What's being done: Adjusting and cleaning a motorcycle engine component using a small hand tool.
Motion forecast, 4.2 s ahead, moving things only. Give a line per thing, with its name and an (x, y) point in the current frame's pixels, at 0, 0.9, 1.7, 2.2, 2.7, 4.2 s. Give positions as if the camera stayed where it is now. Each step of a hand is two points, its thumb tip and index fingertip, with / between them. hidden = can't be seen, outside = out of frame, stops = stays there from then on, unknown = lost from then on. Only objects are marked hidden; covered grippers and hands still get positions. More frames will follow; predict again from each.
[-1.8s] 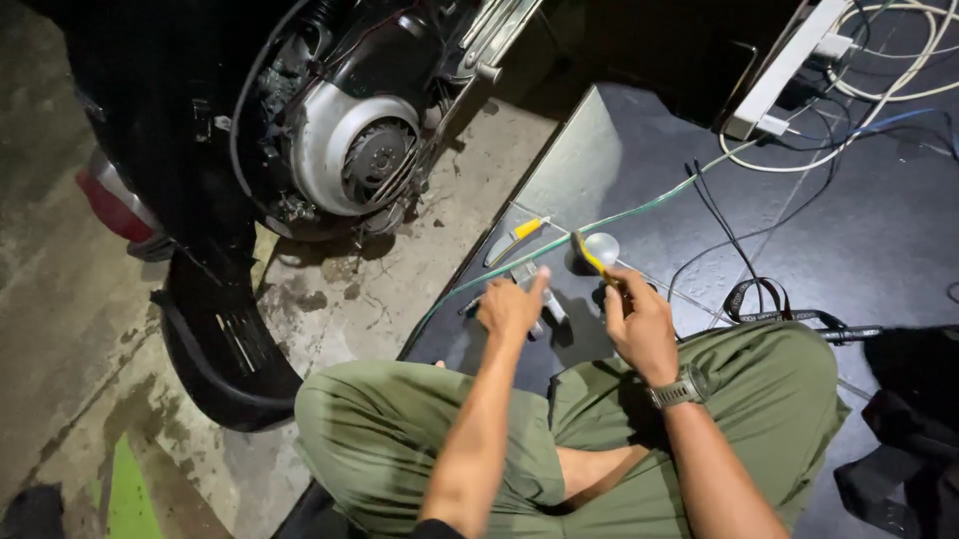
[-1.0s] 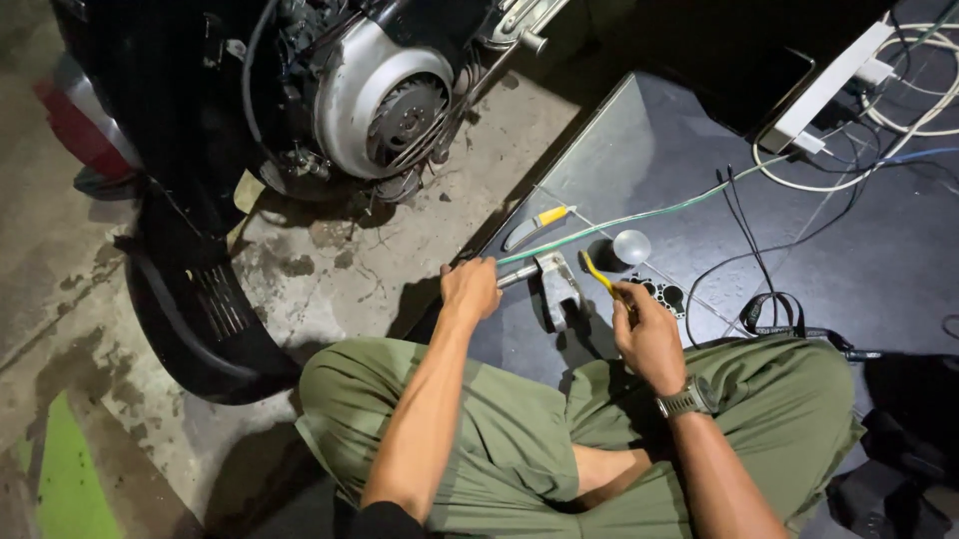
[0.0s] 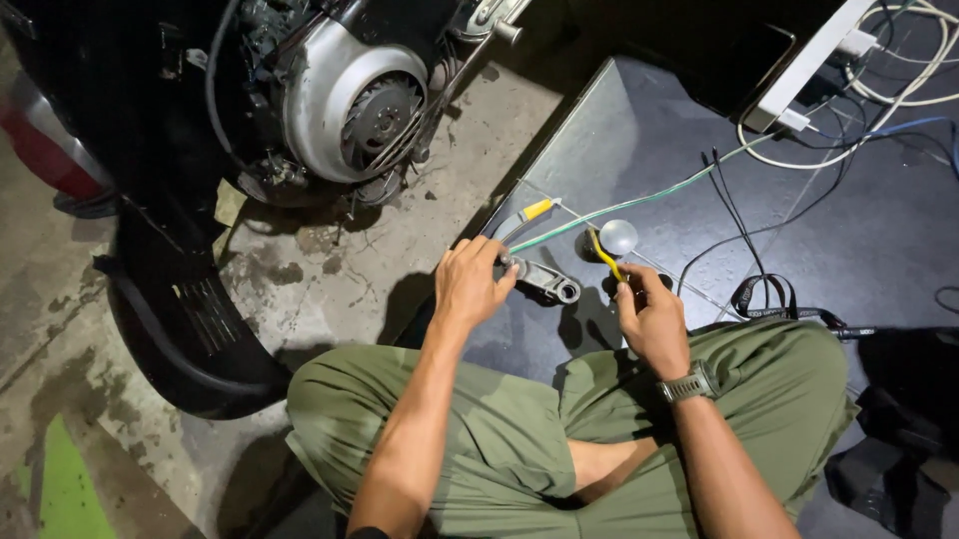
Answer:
yellow-handled wire brush: (610, 262) (558, 292) (561, 284) (547, 287) (564, 280) (560, 285)
left hand: (513, 274)/(502, 258) (474, 302)/(470, 279) (477, 299)/(480, 276) (477, 298)/(485, 275) (476, 298)/(482, 283) (475, 300)/(482, 283)
right hand: (623, 288)/(618, 268) (585, 312)/(573, 298) (602, 307)/(585, 291) (588, 292)/(566, 285) (607, 292)/(585, 278) (600, 292)/(577, 281)

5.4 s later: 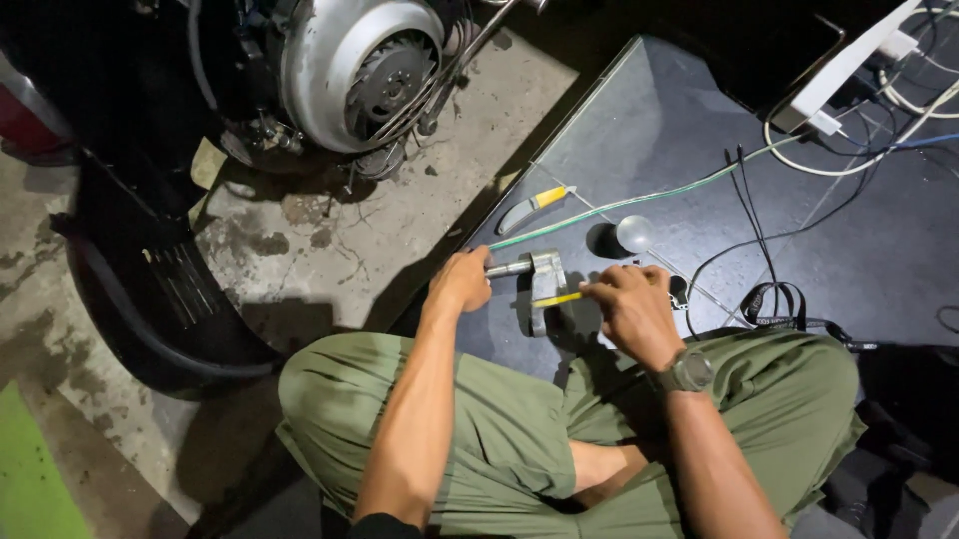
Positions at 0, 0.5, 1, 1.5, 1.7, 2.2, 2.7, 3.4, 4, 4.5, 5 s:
right hand: (607, 311)/(584, 298) (618, 302)/(597, 297) (605, 315)/(590, 307) (607, 318)/(586, 299) (605, 320)/(590, 308) (592, 306)/(594, 306) (588, 303)/(595, 306) (587, 317)/(589, 316) (582, 318)/(590, 319) (574, 304)/(584, 306) (591, 326)/(594, 324)

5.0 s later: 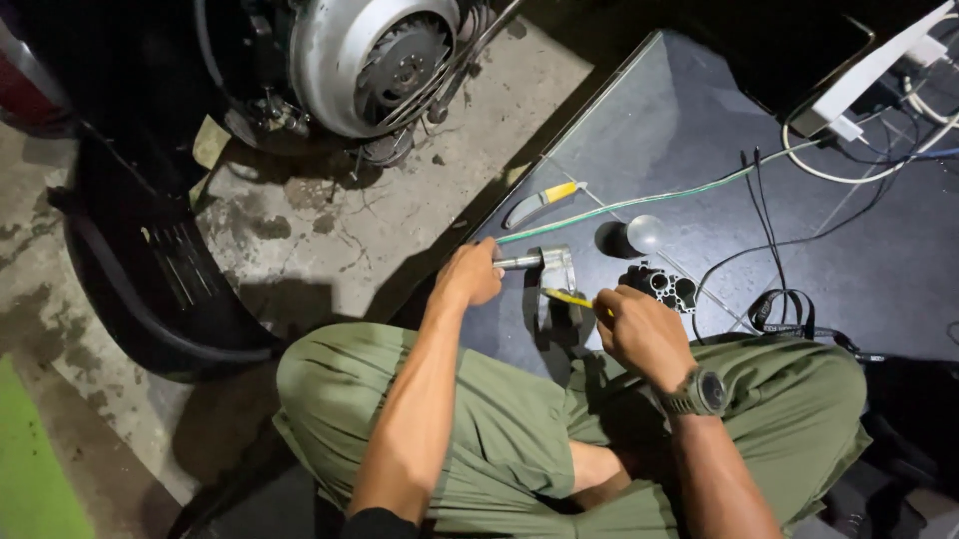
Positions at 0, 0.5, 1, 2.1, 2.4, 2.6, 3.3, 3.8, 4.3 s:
right hand: (603, 322)/(607, 320) (602, 318)/(606, 318) (590, 312)/(592, 310) (603, 311)/(605, 310) (589, 310)/(593, 311) (606, 313)/(607, 313) (598, 312)/(596, 310) stops

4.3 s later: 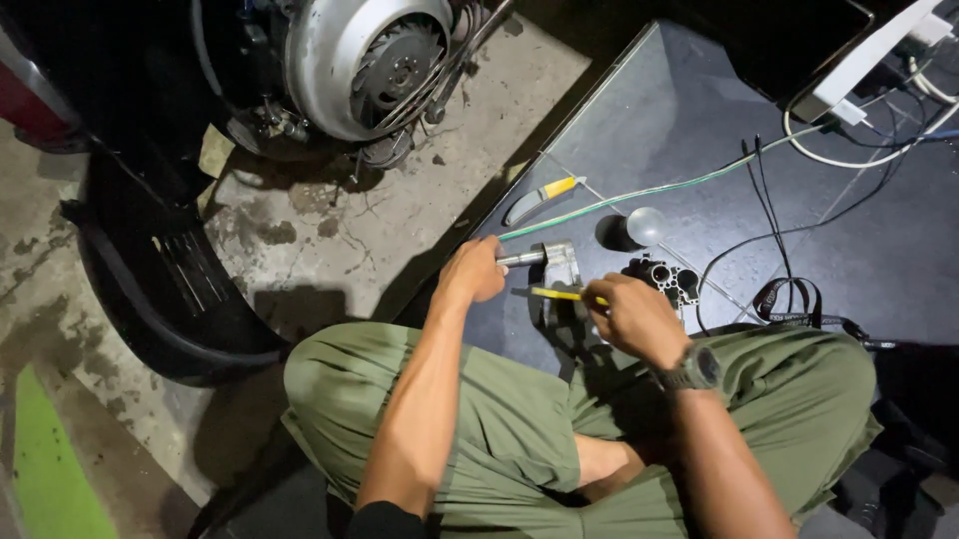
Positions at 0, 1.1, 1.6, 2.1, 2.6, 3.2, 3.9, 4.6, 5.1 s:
yellow-handled wire brush: (566, 295) (564, 287) (565, 286) (564, 282) (566, 284) (563, 283) (583, 290) (588, 288) (589, 283)
right hand: (594, 307)/(592, 308) (593, 301)/(592, 303) (595, 301)/(593, 301) (589, 299)/(592, 300) (594, 300)/(594, 300) (592, 299)/(590, 302) (612, 302)/(613, 306) (616, 304)/(614, 304) (620, 298)/(616, 300)

